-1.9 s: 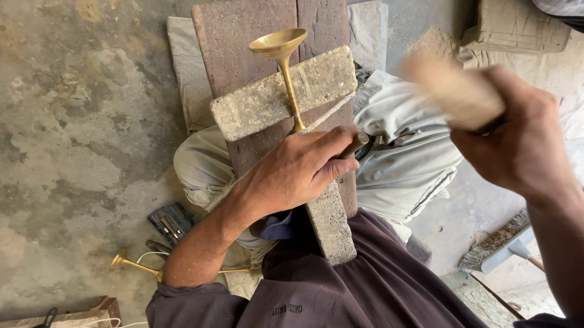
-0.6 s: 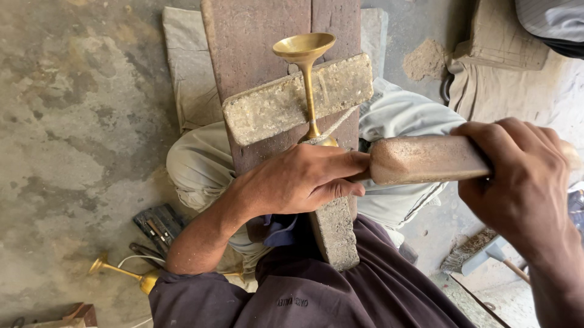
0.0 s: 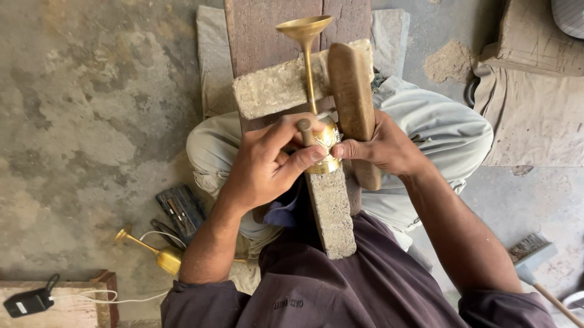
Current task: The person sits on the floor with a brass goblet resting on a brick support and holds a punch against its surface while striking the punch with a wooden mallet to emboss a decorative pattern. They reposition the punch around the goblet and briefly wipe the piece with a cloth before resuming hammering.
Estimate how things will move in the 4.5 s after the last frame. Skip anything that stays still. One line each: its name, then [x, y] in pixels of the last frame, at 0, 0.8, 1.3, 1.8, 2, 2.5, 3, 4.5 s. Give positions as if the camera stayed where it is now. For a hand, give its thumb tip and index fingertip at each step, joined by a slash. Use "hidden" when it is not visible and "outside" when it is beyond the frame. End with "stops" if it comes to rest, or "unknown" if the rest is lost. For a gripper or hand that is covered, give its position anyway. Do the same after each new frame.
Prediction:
wooden mallet: [354, 114] [480, 108] [467, 117] [462, 121] [484, 88] [545, 83] [547, 100] [446, 203]
metal punch: [308, 136] [372, 127] [367, 130] [359, 137] [359, 137] [355, 141] [352, 146] [281, 139]
left hand: [323, 150]/[321, 124] [378, 146]/[373, 121] [374, 149]/[368, 126] [364, 154]/[360, 130] [364, 155]/[361, 134] [358, 161]/[362, 134] [350, 164]/[358, 140] [292, 150]/[282, 142]
right hand: [336, 154]/[334, 122] [477, 129]/[487, 92] [485, 129]/[494, 96] [475, 129]/[481, 95] [468, 129]/[480, 92] [463, 120]/[479, 88] [463, 131]/[471, 101] [428, 200]/[446, 187]

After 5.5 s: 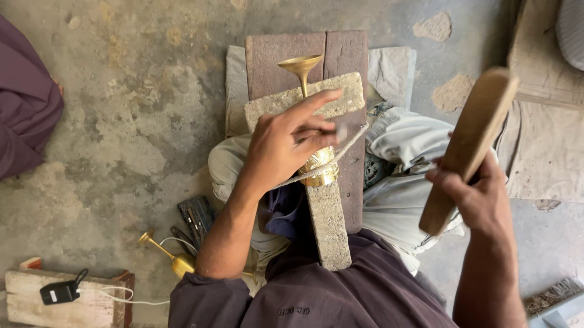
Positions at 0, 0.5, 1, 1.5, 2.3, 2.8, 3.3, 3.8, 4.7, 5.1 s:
wooden mallet: [468, 149] [429, 100] [427, 50] [424, 66] [419, 69] [413, 67] [420, 66] [354, 138] [400, 131] [437, 80]
metal punch: [327, 134] [330, 98] [336, 95] [336, 95] [331, 97] [329, 100] [328, 103] [265, 129] [296, 116] [332, 92]
left hand: [334, 137]/[334, 99] [339, 125]/[334, 80] [344, 119]/[335, 82] [343, 119]/[336, 85] [337, 122]/[332, 93] [332, 126]/[330, 99] [329, 131]/[330, 97] [284, 147]/[277, 127] [315, 134]/[300, 120] [342, 117]/[328, 92]
right hand: [434, 174]/[450, 144] [419, 139]/[433, 103] [422, 89]/[437, 54] [439, 71]/[426, 49] [445, 76]/[436, 48] [443, 76]/[439, 43] [435, 74]/[435, 39] [341, 166]/[359, 142] [381, 163]/[389, 131] [434, 115]/[449, 71]

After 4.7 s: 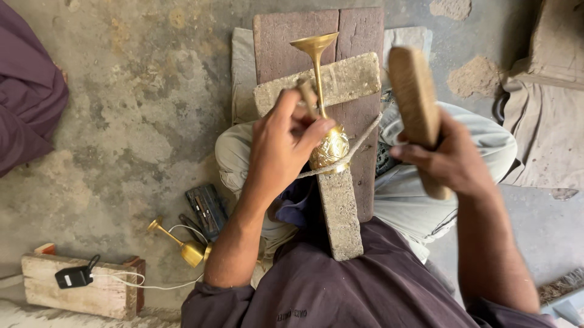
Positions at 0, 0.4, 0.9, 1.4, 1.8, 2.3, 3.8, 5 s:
wooden mallet: [418, 117] [462, 60] [437, 49] [439, 37] [433, 44] [466, 21] [496, 11] [447, 49]
metal punch: [309, 100] [347, 75] [356, 79] [351, 75] [352, 77] [354, 80] [351, 88] [347, 95]
left hand: [330, 119]/[314, 105] [357, 101]/[342, 75] [360, 106]/[346, 83] [359, 104]/[343, 86] [358, 106]/[346, 82] [356, 112]/[344, 87] [349, 119]/[345, 92] [341, 123]/[341, 103]
right hand: [397, 151]/[405, 117] [456, 99]/[476, 49] [471, 62]/[452, 15] [472, 56]/[455, 14] [459, 63]/[451, 22] [472, 65]/[461, 29] [484, 77]/[481, 31] [471, 78]/[460, 39]

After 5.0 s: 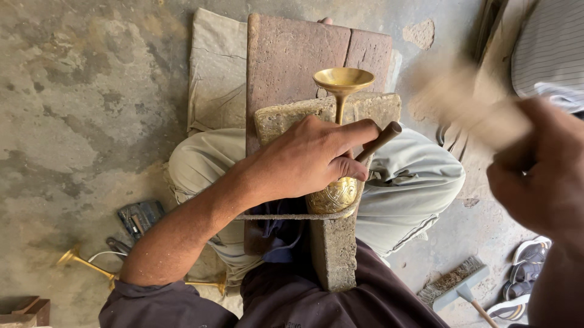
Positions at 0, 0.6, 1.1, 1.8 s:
wooden mallet: [484, 114] [499, 112] [489, 143] [408, 176]
metal punch: [378, 143] [373, 151] [369, 153] [296, 191]
left hand: [369, 175]/[368, 150] [364, 181]/[378, 149] [363, 175]/[373, 152] [314, 213]/[302, 198]
right hand: [504, 149]/[502, 110] [495, 156]/[495, 137] [498, 156]/[495, 125] [388, 198]/[412, 173]

